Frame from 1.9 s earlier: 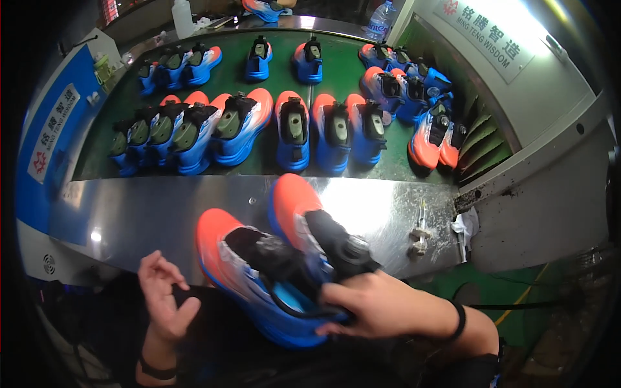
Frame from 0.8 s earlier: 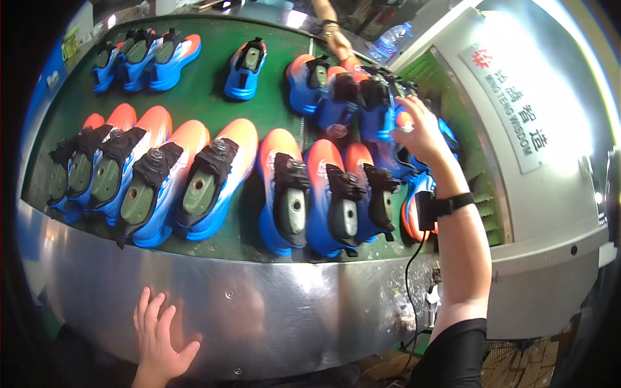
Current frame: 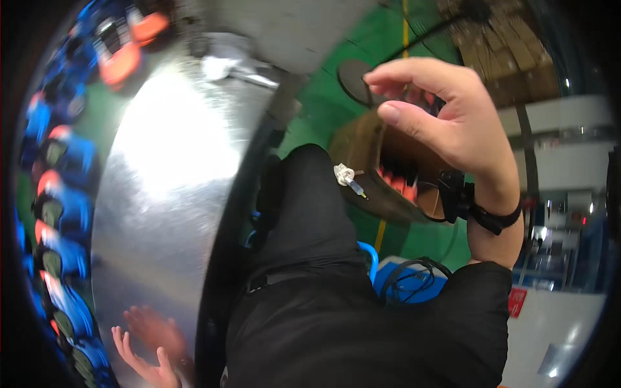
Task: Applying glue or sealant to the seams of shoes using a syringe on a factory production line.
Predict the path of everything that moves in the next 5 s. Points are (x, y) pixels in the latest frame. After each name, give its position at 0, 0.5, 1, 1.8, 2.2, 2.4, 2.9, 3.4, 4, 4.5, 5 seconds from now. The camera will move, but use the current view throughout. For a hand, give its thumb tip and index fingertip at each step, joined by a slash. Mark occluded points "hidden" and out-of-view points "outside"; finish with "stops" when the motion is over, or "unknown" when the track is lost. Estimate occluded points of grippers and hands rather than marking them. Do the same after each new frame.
orange and blue sneaker: hidden (410, 187) (410, 187) (413, 187) (446, 161) (428, 159) (332, 151) (289, 164) (167, 198) (108, 197) (243, 164)
left hand: (161, 344)/(125, 333) (191, 271)/(162, 251) (316, 185)/(311, 159) (275, 154)/(267, 141) (386, 166)/(389, 121) (412, 175)/(436, 137) (325, 162)/(321, 119) (295, 144)/(268, 116) (147, 189)/(137, 182) (93, 162)/(91, 151) (239, 155)/(218, 135)
right hand: (383, 115)/(374, 85) (432, 169)/(431, 168) (428, 181)/(428, 182) (412, 188)/(416, 185) (454, 187)/(456, 179) (432, 183)/(432, 176) (403, 195)/(401, 179) (307, 237)/(302, 236) (301, 237)/(298, 237) (304, 229)/(302, 229) (322, 224)/(321, 224)

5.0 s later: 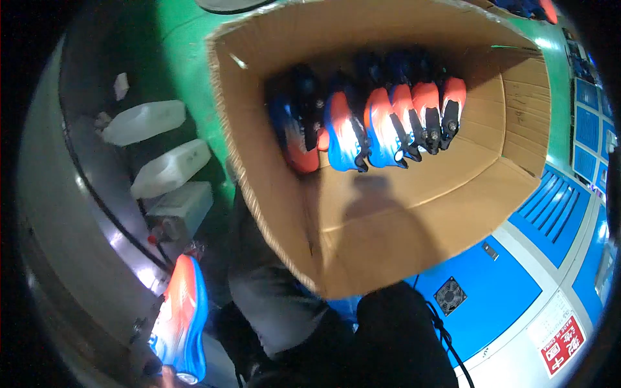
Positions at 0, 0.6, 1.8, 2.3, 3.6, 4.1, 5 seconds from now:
orange and blue sneaker: (180, 318) (199, 348) (203, 330) (196, 336) outside outside outside
orange and blue sneaker: (344, 132) (344, 132) (350, 132) (352, 152) outside outside outside
syringe with cloth-wrapped plunger: hidden (360, 256) (353, 164) (364, 149) outside (167, 382) (172, 368)
left hand: (168, 362)/(152, 350) outside (176, 377)/(178, 376) outside/(170, 372) outside outside outside
right hand: (328, 217)/(328, 213) (380, 262)/(375, 259) (356, 176)/(356, 176) (361, 175)/(362, 172) outside outside (193, 383)/(168, 377)

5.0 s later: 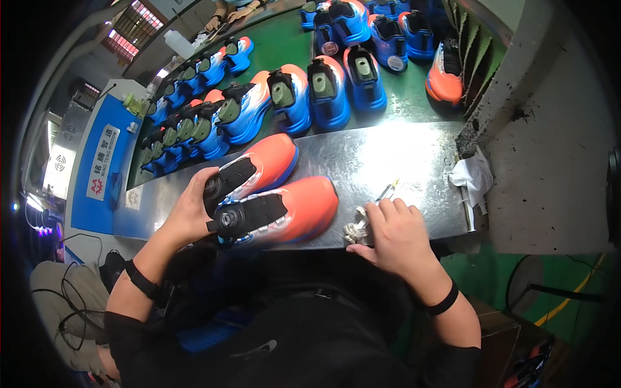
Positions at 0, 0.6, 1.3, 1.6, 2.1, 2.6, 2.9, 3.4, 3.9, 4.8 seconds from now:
orange and blue sneaker: (252, 173) (260, 227) (262, 234) (267, 235) (261, 238) (262, 238) (262, 240) (264, 240) (201, 184) (236, 211)
orange and blue sneaker: (275, 213) (238, 177) (238, 190) (240, 195) (236, 207) (238, 209) (237, 208) (237, 203) (228, 208) (272, 192)
syringe with cloth-wrapped plunger: (369, 215) (414, 225) (414, 253) (390, 269) (371, 248) (360, 228) (369, 232) (369, 242) (400, 199) (413, 204)
left hand: (232, 218)/(218, 168) (207, 218)/(201, 203) (203, 236)/(196, 231) (204, 240)/(194, 234) (206, 246)/(196, 239) (206, 248)/(197, 241) (205, 247)/(195, 238) (200, 244)/(194, 235) (183, 223)/(170, 191) (208, 248)/(199, 217)
right hand: (355, 249)/(371, 211) (388, 257)/(408, 209) (416, 330)/(396, 235) (440, 306)/(361, 248) (418, 263)/(322, 219) (413, 237)/(312, 191) (424, 255)/(328, 200) (414, 285)/(348, 219) (372, 241)/(379, 192) (246, 278)/(220, 250)

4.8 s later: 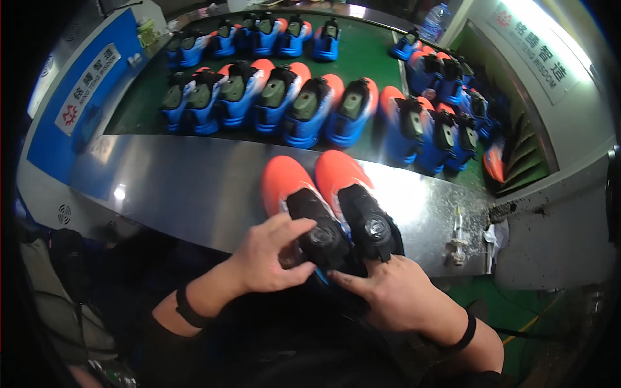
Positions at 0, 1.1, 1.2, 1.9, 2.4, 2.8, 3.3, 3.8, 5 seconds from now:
orange and blue sneaker: (303, 215) (374, 57) stops
orange and blue sneaker: (359, 209) (393, 66) stops
syringe with cloth-wrapped plunger: (457, 241) (457, 241) (457, 241) (457, 241) (457, 241) (457, 241) (442, 249) (446, 258) (447, 278)
orange and blue sneaker with green last: (460, 139) (460, 139) (460, 139) (489, 133) (409, 172) (326, 226) (275, 204) (159, 183) (200, 178)
orange and blue sneaker with green last: (433, 136) (433, 136) (433, 136) (433, 136) (433, 136) (433, 136) (433, 136) (433, 136) (421, 128)
left hand: (306, 264)/(311, 222) (266, 220)/(267, 183) (272, 219)/(274, 183) (307, 236)/(302, 190) (368, 277)/(359, 178) (344, 292)/(335, 209) (268, 264)/(238, 210) (146, 213)/(132, 194) (408, 123)/(406, 135)
right hand: (365, 300)/(337, 269) (454, 93)/(458, 81) (463, 108)/(470, 95) (507, 144)/(503, 149) (432, 209)/(447, 193) (423, 277)/(435, 244) (452, 285)/(455, 249) (440, 290)/(456, 256) (441, 308)/(464, 272)

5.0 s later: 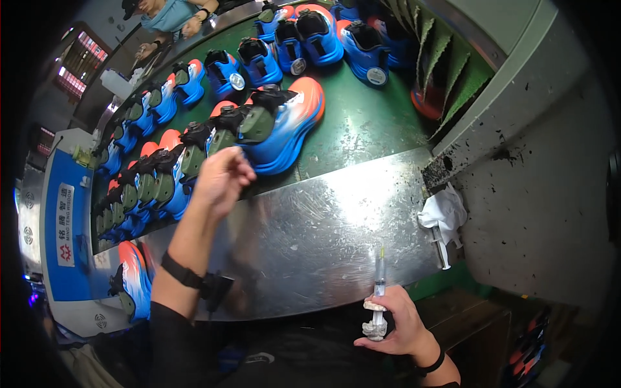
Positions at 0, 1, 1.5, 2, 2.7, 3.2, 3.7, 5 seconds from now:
syringe with cloth-wrapped plunger: (378, 291) (417, 282) (401, 283) (315, 286) (308, 282) (309, 285) (318, 295) (305, 318)
orange and blue sneaker with green last: (281, 126) (298, 238) (249, 259) (238, 282) (236, 283) (235, 280) (230, 271) (224, 286)
left hand: (241, 146)/(245, 160) (252, 195)/(253, 194) (198, 246)/(211, 206) (206, 295)/(202, 240) (205, 296)/(199, 242) (202, 290)/(197, 237) (193, 274)/(198, 222) (169, 268)/(176, 256)
right hand: (358, 339)/(374, 298) (370, 331)/(393, 283) (366, 378)/(361, 285) (245, 371)/(204, 305) (233, 369)/(203, 300) (248, 363)/(210, 304) (289, 373)/(252, 309) (321, 369)/(295, 320)

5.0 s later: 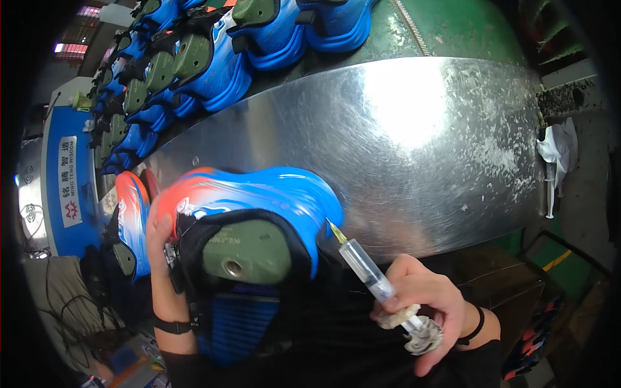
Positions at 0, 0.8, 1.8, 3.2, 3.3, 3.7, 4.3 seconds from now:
syringe with cloth-wrapped plunger: (376, 283) (330, 305) (449, 350) (507, 175) (511, 168) (504, 169) (502, 163)
orange and blue sneaker with green last: (247, 228) (262, 230) (326, 207) (291, 217) (354, 146) outside outside
orange and blue sneaker with green last: (335, 21) (335, 21) (335, 21) (335, 21) (335, 21) (335, 21) outside
left hand: (167, 210)/(179, 190) (248, 313)/(273, 260) (375, 275)/(407, 251) (274, 317)/(279, 236) (311, 279)/(311, 177) (325, 21)/(361, 41) (355, 5)/(365, 27)
right hand: (414, 380)/(382, 306) outside/(335, 320) outside (457, 228)/(502, 188) (462, 220)/(508, 178) (462, 230)/(504, 177) (459, 208)/(499, 170)

